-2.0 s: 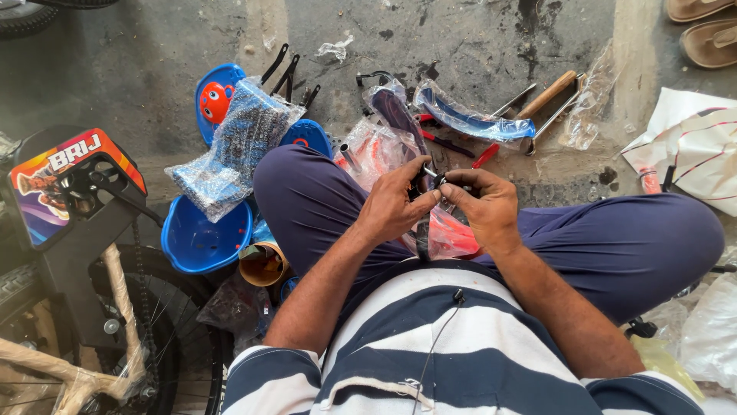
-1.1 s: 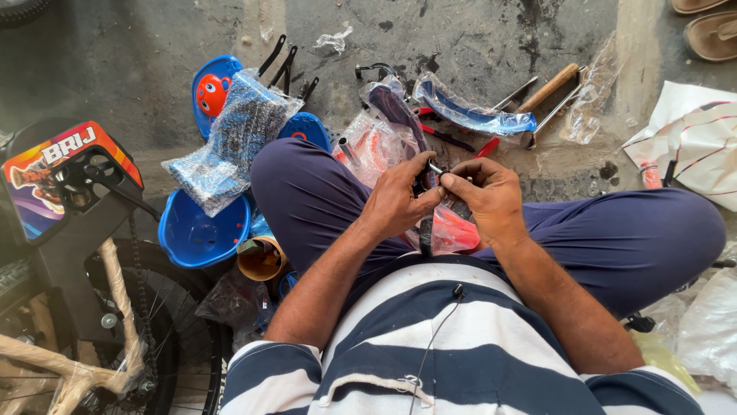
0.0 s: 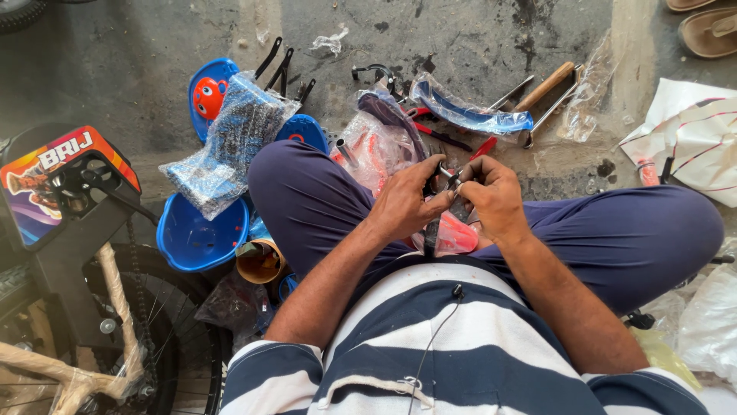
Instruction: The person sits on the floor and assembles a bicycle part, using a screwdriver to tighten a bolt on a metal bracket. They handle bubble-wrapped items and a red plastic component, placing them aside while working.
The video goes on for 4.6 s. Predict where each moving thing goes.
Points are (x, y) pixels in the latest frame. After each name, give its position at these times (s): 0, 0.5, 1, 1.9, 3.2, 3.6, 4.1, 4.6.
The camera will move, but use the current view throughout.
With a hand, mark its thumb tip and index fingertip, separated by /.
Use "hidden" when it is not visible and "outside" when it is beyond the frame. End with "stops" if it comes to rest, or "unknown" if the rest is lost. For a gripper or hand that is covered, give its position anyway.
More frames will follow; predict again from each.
left hand: (451, 196)/(442, 156) (450, 194)/(439, 153) (450, 194)/(440, 155) (452, 197)/(443, 157) (448, 185)/(446, 157) (444, 181)/(445, 158) stops
right hand: (463, 184)/(462, 179) (471, 184)/(471, 175) (468, 184)/(468, 177) (469, 185)/(467, 173) (460, 193)/(469, 184) (457, 189)/(467, 185) (469, 176)/(452, 192) (455, 180)/(458, 194)

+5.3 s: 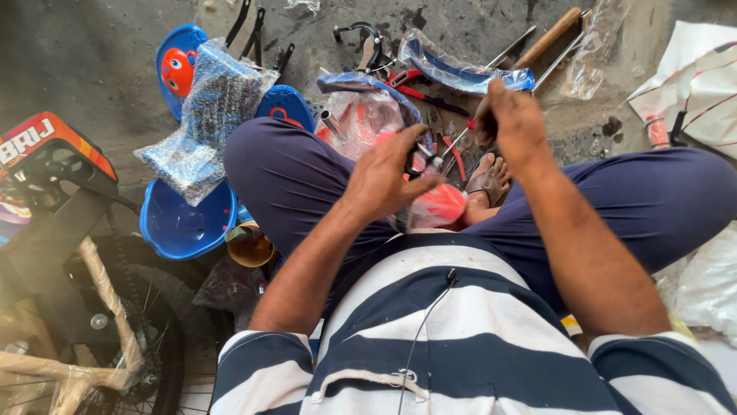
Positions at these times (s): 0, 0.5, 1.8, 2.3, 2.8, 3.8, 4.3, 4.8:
red plastic-wrapped backrest with black metal bracket: (432, 201) (400, 155) (362, 174) (382, 174) (390, 176) (389, 177) (390, 177) (376, 172)
silver open-ended wrench: hidden hidden hidden (470, 89) (480, 70) (485, 71) (457, 92) (495, 72)
left hand: (439, 178)/(420, 122) (413, 113)/(391, 55) (405, 103)/(383, 57) (434, 108)/(414, 72) (446, 107)/(422, 71) (441, 107)/(417, 73) (443, 108)/(417, 81) (424, 99)/(392, 58)
right hand: (496, 86)/(481, 122) (466, 133)/(480, 127) (414, 170)/(417, 167) (486, 91)/(483, 79) (482, 90)/(465, 70) (479, 68)/(493, 53) (442, 94)/(463, 76) (493, 65)/(480, 71)

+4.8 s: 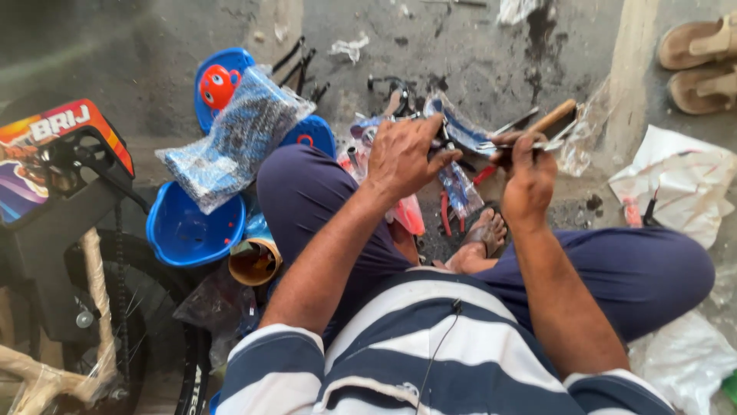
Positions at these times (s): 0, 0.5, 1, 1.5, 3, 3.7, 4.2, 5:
red plastic-wrapped backrest with black metal bracket: (407, 211) (410, 216) (411, 215) (373, 135) (473, 266) (560, 366) (507, 363) (527, 383)
red bubble-wrapped saddle with metal post: (357, 159) (357, 159) (357, 159) hidden (531, 170) (581, 255) (577, 299) (636, 345)
silver open-ended wrench: (524, 145) (454, 165) (514, 144) hidden hidden hidden hidden hidden
left hand: (463, 155)/(440, 117) (454, 152)/(452, 125) (465, 162)/(450, 124) (368, 201)/(319, 133) (458, 231)/(456, 195) (474, 264)/(471, 222) (464, 330)/(479, 238) (471, 354)/(491, 262)
right hand: (524, 140)/(511, 142) (443, 160)/(459, 152) (511, 134)/(506, 140) (427, 199)/(430, 188) (461, 225)/(471, 206) (470, 244)/(479, 207) (478, 270)/(490, 227) (477, 271)/(498, 222)

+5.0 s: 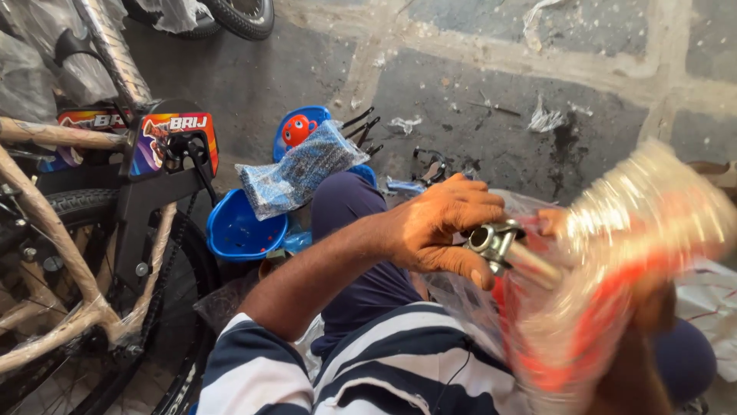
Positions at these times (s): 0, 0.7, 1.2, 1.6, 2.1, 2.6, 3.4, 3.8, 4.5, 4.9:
red plastic-wrapped backrest with black metal bracket: (524, 334) (576, 384) (596, 399) (597, 386) (597, 375) (518, 285) (382, 252) (397, 260) (408, 265) (410, 263)
red bubble-wrapped saddle with metal post: (605, 271) (633, 261) (667, 267) (682, 243) (664, 241) (416, 159) (318, 127) (358, 118) (368, 118) (386, 112)
left hand: (479, 297)/(504, 239) (525, 285)/(540, 253) (543, 293)/(560, 257) (548, 285)/(560, 245) (536, 277)/(547, 236) (395, 157)/(408, 135) (294, 165)/(294, 142) (364, 167)/(343, 130) (375, 164)/(345, 140) (385, 139)/(357, 122)
right hand: (492, 255)/(512, 207) (501, 259)/(530, 202) (518, 259)/(556, 198) (524, 260)/(567, 195) (519, 255)/(563, 183) (573, 228)/(591, 174) (436, 255)/(444, 216) (374, 151)/(398, 105) (381, 153)/(401, 103) (388, 155)/(419, 100)

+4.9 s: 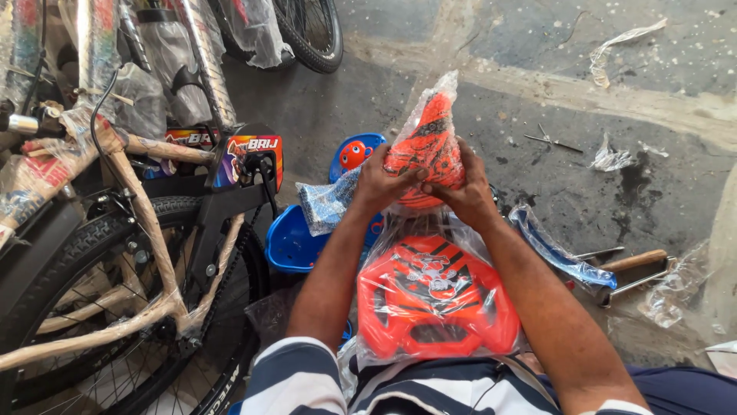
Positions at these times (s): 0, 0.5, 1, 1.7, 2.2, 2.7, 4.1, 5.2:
red plastic-wrapped backrest with black metal bracket: (438, 295) (450, 303) (449, 301) (539, 315) (540, 332) (536, 331) (568, 295) (513, 247)
red bubble-wrapped saddle with metal post: (426, 152) (441, 157) (445, 155) (573, 221) (551, 216) (548, 231) (561, 206) (503, 200)
left hand: (424, 175)/(400, 158) (440, 172)/(411, 161) (395, 158)/(417, 156) (545, 228)/(541, 188) (525, 205)/(521, 199) (524, 228)/(520, 221) (525, 231)/(529, 196) (505, 210)/(497, 195)
right hand: (425, 190)/(460, 142) (441, 192)/(475, 150) (449, 187)/(480, 147) (582, 225)/(559, 216) (570, 231)/(546, 220) (573, 245)/(553, 225) (605, 230)/(618, 205) (470, 307)/(475, 306)

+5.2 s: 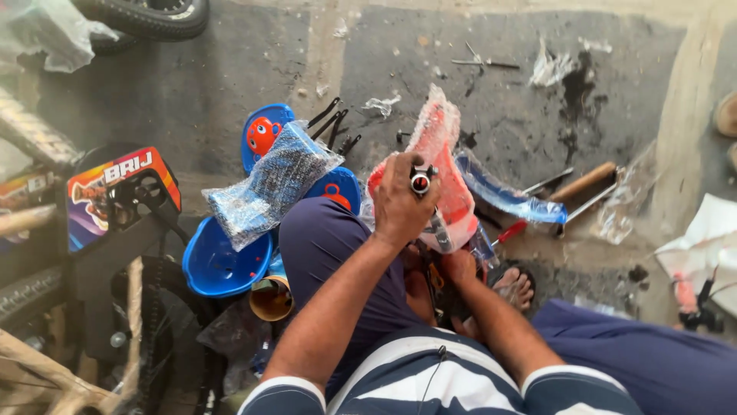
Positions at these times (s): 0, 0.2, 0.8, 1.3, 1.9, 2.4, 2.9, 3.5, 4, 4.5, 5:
red plastic-wrapped backrest with black metal bracket: (451, 225) (454, 225) (457, 247) (442, 248) (443, 249) (438, 247) (440, 249) stops
red bubble-wrapped saddle with metal post: (431, 167) (435, 167) (449, 181) (444, 190) (443, 189) (442, 186) (445, 183) (446, 186) stops
silver open-ended wrench: hidden hidden (550, 260) (498, 216) (503, 204) (516, 204) (461, 229) (447, 228) (473, 210) (460, 221) (456, 221)
left hand: (436, 180)/(422, 162) (442, 184)/(430, 166) (453, 200)/(444, 184) (450, 205)/(441, 187) (448, 205)/(441, 186) (448, 205)/(441, 186) (453, 205)/(443, 189) stops
right hand: (431, 253)/(437, 248) (433, 248)/(437, 236) (553, 308)/(537, 252) (484, 212)/(489, 200) (505, 194)/(513, 176) (496, 204)/(497, 191) (448, 223)/(454, 215) (440, 239)/(448, 236) (466, 191)/(478, 179) (454, 206)/(462, 197) (444, 218)/(456, 204)

